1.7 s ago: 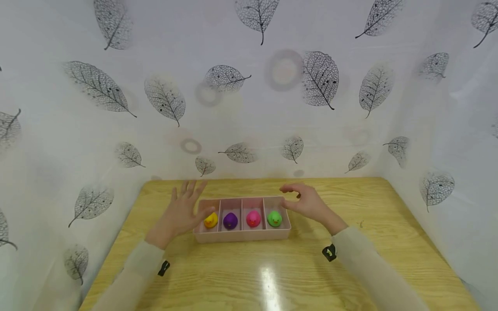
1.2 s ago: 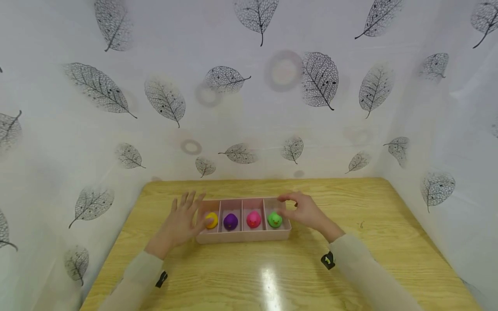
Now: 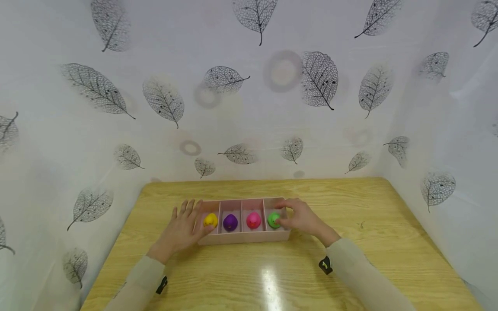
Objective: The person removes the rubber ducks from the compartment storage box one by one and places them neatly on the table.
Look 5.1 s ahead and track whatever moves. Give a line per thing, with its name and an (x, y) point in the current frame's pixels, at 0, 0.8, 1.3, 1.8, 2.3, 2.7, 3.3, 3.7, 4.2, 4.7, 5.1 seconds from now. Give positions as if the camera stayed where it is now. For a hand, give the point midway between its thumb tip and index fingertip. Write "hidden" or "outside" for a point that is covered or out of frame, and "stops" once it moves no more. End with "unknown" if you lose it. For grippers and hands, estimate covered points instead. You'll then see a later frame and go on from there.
green rubber duck: (274, 220) (274, 220) (275, 220) (274, 220) (275, 219) (275, 219) (275, 216) (278, 210) (286, 203) (297, 201) (300, 201)
right hand: (275, 216) (274, 219) (274, 220) (274, 220) (275, 221) (275, 221) (274, 217) (278, 212) (285, 206) (293, 203) (296, 203)

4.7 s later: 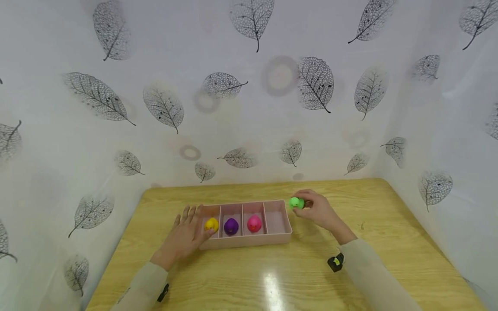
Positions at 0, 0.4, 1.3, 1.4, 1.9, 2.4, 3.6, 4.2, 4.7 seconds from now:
green rubber duck: (296, 203) (300, 203) (307, 204) (308, 205) (309, 207) stops
right hand: (293, 205) (296, 205) (306, 205) (306, 205) (309, 207) (310, 209) (310, 211) (302, 201) (284, 205)

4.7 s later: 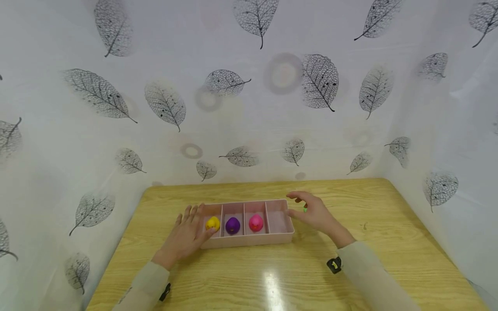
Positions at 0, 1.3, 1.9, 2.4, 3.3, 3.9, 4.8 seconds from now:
pink rubber duck: (256, 223) (256, 223) (256, 223) (256, 223) (256, 223) (257, 222) (262, 210)
right hand: (287, 204) (264, 215) (258, 218) (257, 221) (255, 223) (256, 223) (261, 212)

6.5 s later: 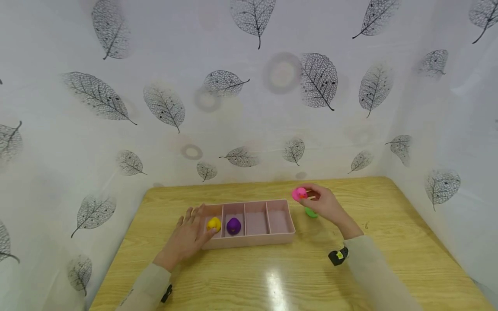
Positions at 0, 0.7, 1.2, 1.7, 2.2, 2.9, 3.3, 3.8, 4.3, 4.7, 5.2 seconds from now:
pink rubber duck: (300, 194) (324, 196) (330, 199) (330, 203) (328, 207) stops
right hand: (298, 195) (323, 196) (330, 198) (329, 204) (329, 207) (328, 207) (329, 203) (310, 196) (284, 202) (269, 207) (255, 214)

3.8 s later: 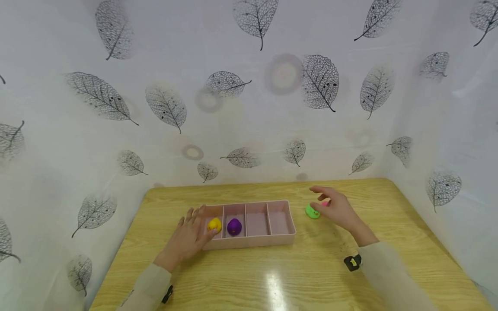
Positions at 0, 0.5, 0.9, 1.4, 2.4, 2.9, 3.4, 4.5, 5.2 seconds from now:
right hand: (311, 197) (285, 203) (270, 208) (256, 215) (239, 223) (235, 225) (232, 226) (233, 228) (234, 224)

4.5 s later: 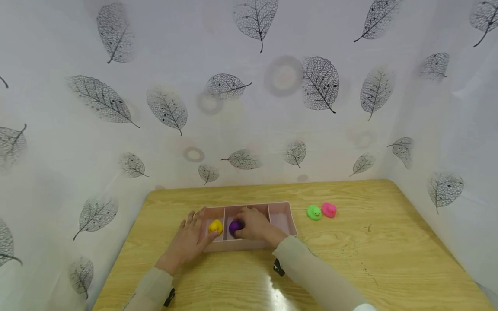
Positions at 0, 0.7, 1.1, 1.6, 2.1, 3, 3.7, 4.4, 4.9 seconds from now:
purple rubber duck: (236, 227) (236, 224) (239, 216) (247, 213) (257, 209) (276, 200) (291, 198) (311, 198) (324, 197)
right hand: (234, 230) (235, 225) (237, 219) (243, 216) (253, 212) (275, 201) (291, 198) (311, 198) (324, 196)

